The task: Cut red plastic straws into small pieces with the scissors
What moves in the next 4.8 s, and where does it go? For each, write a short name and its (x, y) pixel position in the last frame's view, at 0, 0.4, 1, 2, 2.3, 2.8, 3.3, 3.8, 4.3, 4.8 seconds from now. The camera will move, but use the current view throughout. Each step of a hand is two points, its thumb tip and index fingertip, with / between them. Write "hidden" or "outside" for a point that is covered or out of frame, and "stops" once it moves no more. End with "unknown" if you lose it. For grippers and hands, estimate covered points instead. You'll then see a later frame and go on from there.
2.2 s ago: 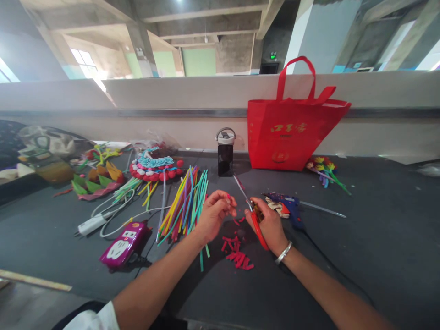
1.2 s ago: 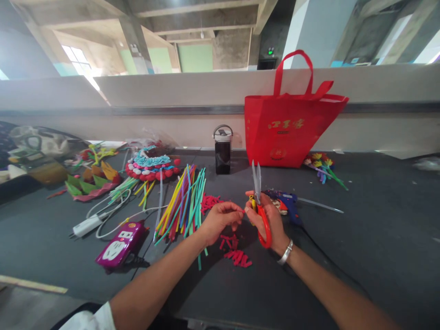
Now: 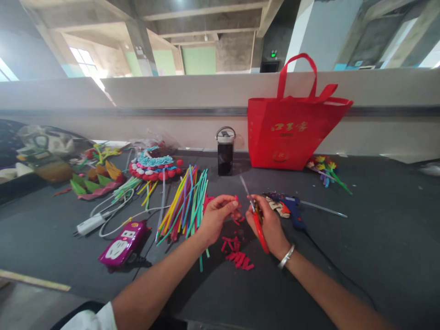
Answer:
red-handled scissors: (253, 208) (246, 210) (246, 209) (246, 210) (246, 211) (263, 204) (260, 206) (260, 208) (245, 212) (245, 212)
short red straw piece: (236, 199) (231, 196) (231, 196) (231, 197) (231, 197) (242, 207) (246, 211) (245, 211) (231, 196) (231, 196)
left hand: (238, 204)/(238, 203) (233, 200)/(229, 201) (234, 201)/(228, 201) (233, 202)/(229, 201) (233, 201)/(231, 199) (242, 210)/(241, 211) (247, 215)/(245, 215) (246, 214)/(244, 215) (233, 202)/(231, 204) (233, 202)/(231, 205)
right hand: (249, 212)/(248, 198) (252, 219)/(245, 200) (251, 218)/(244, 203) (250, 217)/(243, 204) (250, 216)/(244, 207) (252, 209)/(253, 195) (250, 210)/(250, 197) (250, 211)/(251, 198) (247, 220)/(243, 203) (247, 220)/(242, 205)

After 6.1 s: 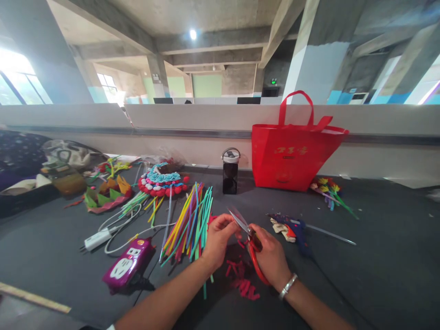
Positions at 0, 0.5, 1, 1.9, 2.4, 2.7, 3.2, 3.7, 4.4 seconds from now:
red-handled scissors: (250, 235) (251, 235) (251, 234) (269, 226) (271, 224) (268, 226) (268, 226) (250, 232) (251, 232)
short red straw piece: (236, 218) (237, 218) (237, 219) (251, 233) (250, 236) (252, 236) (248, 228) (237, 216) (238, 217)
left hand: (239, 223)/(238, 225) (240, 222)/(238, 223) (240, 223)/(238, 225) (251, 239)/(250, 240) (251, 240)/(250, 241) (252, 238)/(250, 238) (249, 232)/(247, 234) (239, 222)/(237, 223) (239, 222)/(237, 223)
right hand: (253, 241)/(247, 227) (254, 242)/(247, 229) (255, 241)/(248, 226) (256, 231)/(256, 218) (258, 228)/(258, 217) (256, 231)/(255, 219) (256, 229)/(258, 218) (251, 240)/(249, 224) (252, 240)/(249, 226)

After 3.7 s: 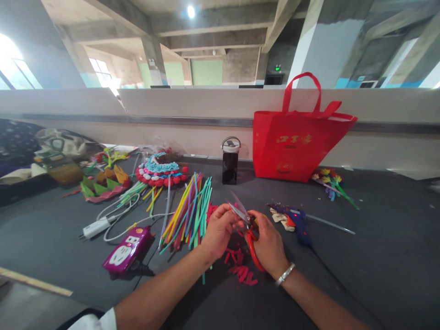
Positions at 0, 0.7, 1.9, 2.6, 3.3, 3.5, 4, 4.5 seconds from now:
red-handled scissors: (248, 222) (249, 222) (251, 221) (264, 213) (262, 213) (262, 213) (261, 213) (261, 217)
left hand: (238, 212)/(235, 212) (238, 212)/(235, 212) (235, 209)/(234, 210) (227, 212)/(228, 213) (239, 236)/(241, 236) (234, 225)/(236, 224) (245, 232)/(244, 232) (243, 223)/(244, 225)
right hand: (249, 229)/(248, 214) (250, 229)/(248, 215) (251, 226)/(249, 213) (258, 215)/(259, 209) (257, 216)/(258, 209) (257, 216)/(258, 209) (257, 217)/(258, 209) (251, 222)/(252, 209)

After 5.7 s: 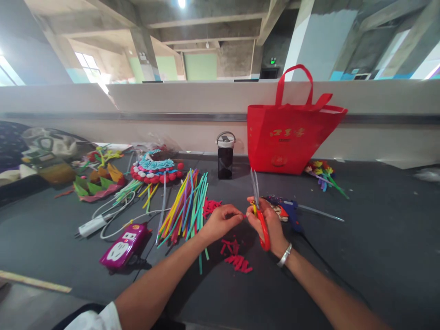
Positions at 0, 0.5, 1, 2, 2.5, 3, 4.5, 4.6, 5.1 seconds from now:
red-handled scissors: (258, 207) (254, 209) (254, 209) (254, 209) (243, 214) (244, 213) (258, 210) (259, 208) (256, 209)
short red straw piece: (245, 215) (243, 218) (243, 218) (241, 214) (229, 199) (230, 200) (242, 216) (242, 216) (242, 212)
left hand: (244, 218)/(244, 220) (242, 220)/(241, 224) (244, 221)/(244, 223) (242, 216)/(241, 216) (232, 204)/(229, 204) (232, 204)/(229, 204) (242, 218)/(241, 218) stops
right hand: (248, 212)/(247, 201) (248, 213)/(247, 202) (247, 212)/(246, 203) (246, 214)/(248, 202) (245, 223)/(242, 207) (247, 222)/(242, 208) (248, 215)/(248, 202) stops

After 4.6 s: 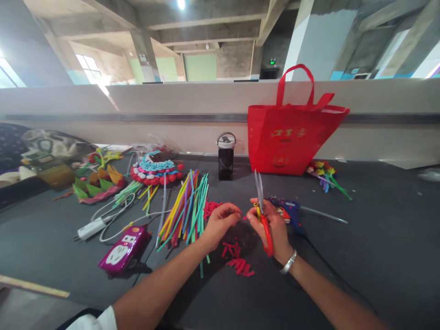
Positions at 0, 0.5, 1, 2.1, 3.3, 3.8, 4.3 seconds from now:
red-handled scissors: (261, 210) (257, 211) (245, 215) (245, 216) (261, 211) stops
short red straw piece: (244, 218) (244, 214) (232, 201) (232, 202) (246, 219) (246, 221) (245, 215)
left hand: (242, 216)/(242, 216) (245, 218)/(243, 217) (233, 206)/(231, 205) (233, 207)/(231, 206) (245, 221)/(245, 221) (247, 223)/(249, 227) (246, 219)/(244, 221)
right hand: (251, 215)/(251, 203) (249, 215)/(251, 203) (248, 225)/(244, 208) (247, 224)/(243, 211) (252, 216)/(251, 203) stops

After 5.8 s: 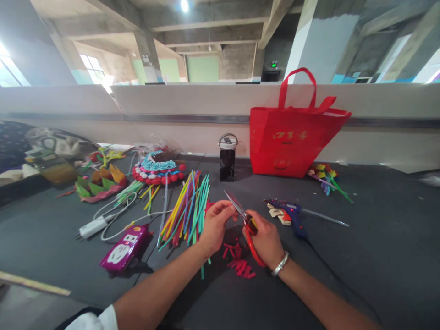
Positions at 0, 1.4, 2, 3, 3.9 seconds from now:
red-handled scissors: (246, 218) (246, 218) (247, 218) (258, 214) (265, 211)
short red straw piece: (234, 204) (232, 203) (232, 203) (244, 218) (247, 221)
left hand: (236, 208)/(235, 210) (234, 207)/(234, 208) (234, 208)/(233, 209) (244, 221)/(244, 224) (246, 220)/(247, 224)
right hand: (248, 227)/(243, 216) (249, 228)/(243, 213) (250, 227)/(244, 213) (249, 219)/(250, 206) (252, 217)/(253, 206)

